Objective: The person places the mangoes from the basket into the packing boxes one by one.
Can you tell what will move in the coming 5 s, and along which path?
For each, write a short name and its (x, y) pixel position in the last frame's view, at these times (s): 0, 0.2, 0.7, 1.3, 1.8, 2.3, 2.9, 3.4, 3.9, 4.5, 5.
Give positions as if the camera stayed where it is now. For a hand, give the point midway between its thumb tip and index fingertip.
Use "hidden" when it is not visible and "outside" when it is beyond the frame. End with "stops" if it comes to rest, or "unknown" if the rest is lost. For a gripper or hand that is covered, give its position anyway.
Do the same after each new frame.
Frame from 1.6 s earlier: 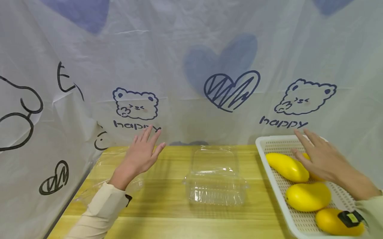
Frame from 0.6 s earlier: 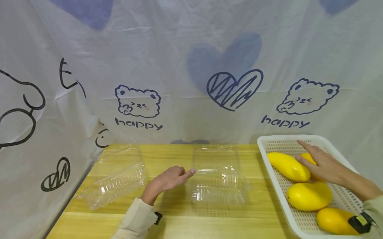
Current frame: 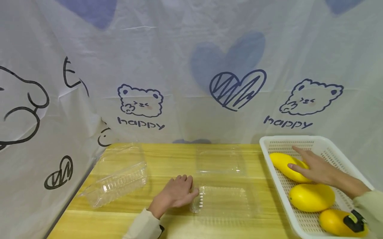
clear plastic clamshell box: (223, 188) (223, 188) (222, 189) (219, 181) (216, 179) stops
long yellow mango: (290, 167) (290, 167) (290, 167) (289, 166) (288, 166) (289, 166) (289, 166) (293, 165) (299, 163) (301, 158) (310, 154)
left hand: (193, 186) (194, 188) (190, 186) (189, 180) (186, 176) stops
right hand: (283, 154) (282, 156) (279, 161) (277, 162) (276, 161) (276, 160) (276, 158) (283, 155) (289, 150) (294, 146) (301, 141)

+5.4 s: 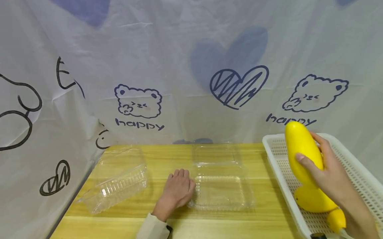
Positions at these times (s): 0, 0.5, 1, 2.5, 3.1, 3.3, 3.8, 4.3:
long yellow mango: (304, 153) (299, 149) (294, 148) (246, 162) (236, 164) (233, 166) (229, 172) (229, 171)
right hand: (298, 141) (294, 137) (289, 138) (242, 151) (232, 160) (230, 162) (227, 169) (227, 159)

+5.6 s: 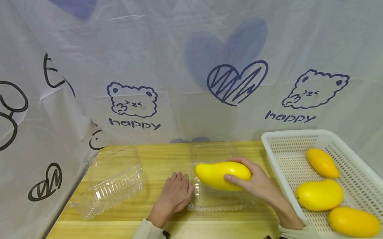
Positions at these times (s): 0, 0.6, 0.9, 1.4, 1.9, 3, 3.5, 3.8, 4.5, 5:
long yellow mango: (223, 175) (219, 184) (220, 188) (217, 193) stops
right hand: (223, 165) (221, 168) (222, 169) (218, 175) (219, 176) (216, 180) (218, 173) (218, 168) (244, 163) (266, 148)

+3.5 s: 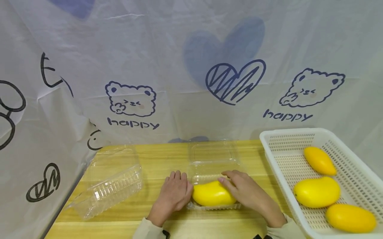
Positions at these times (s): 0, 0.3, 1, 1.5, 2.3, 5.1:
right hand: (217, 172) (217, 167) (243, 161) (265, 146) (284, 140) unknown

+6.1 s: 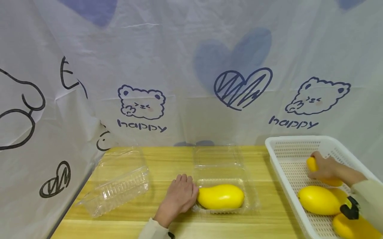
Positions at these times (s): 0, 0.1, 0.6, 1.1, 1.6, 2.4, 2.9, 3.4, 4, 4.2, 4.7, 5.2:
small orange-yellow mango: (324, 171) (322, 170) (318, 167) (314, 161) (306, 155) (296, 151) (284, 152) (272, 150) (251, 156) (246, 161) (238, 167) (230, 171)
right hand: (302, 163) (300, 162) (298, 154) (296, 148) (291, 145) (280, 141) (270, 140) (261, 137) (243, 147) (237, 151) (229, 158) (226, 166)

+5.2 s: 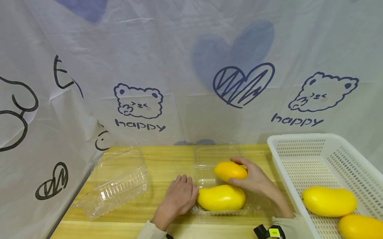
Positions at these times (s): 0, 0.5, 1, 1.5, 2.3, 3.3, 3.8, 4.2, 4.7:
small orange-yellow mango: (230, 172) (227, 175) (223, 175) (219, 177) (213, 180) (212, 182) stops
right hand: (226, 166) (223, 169) (221, 168) (219, 170) (217, 173) (221, 170) (233, 158) (243, 154) (244, 159)

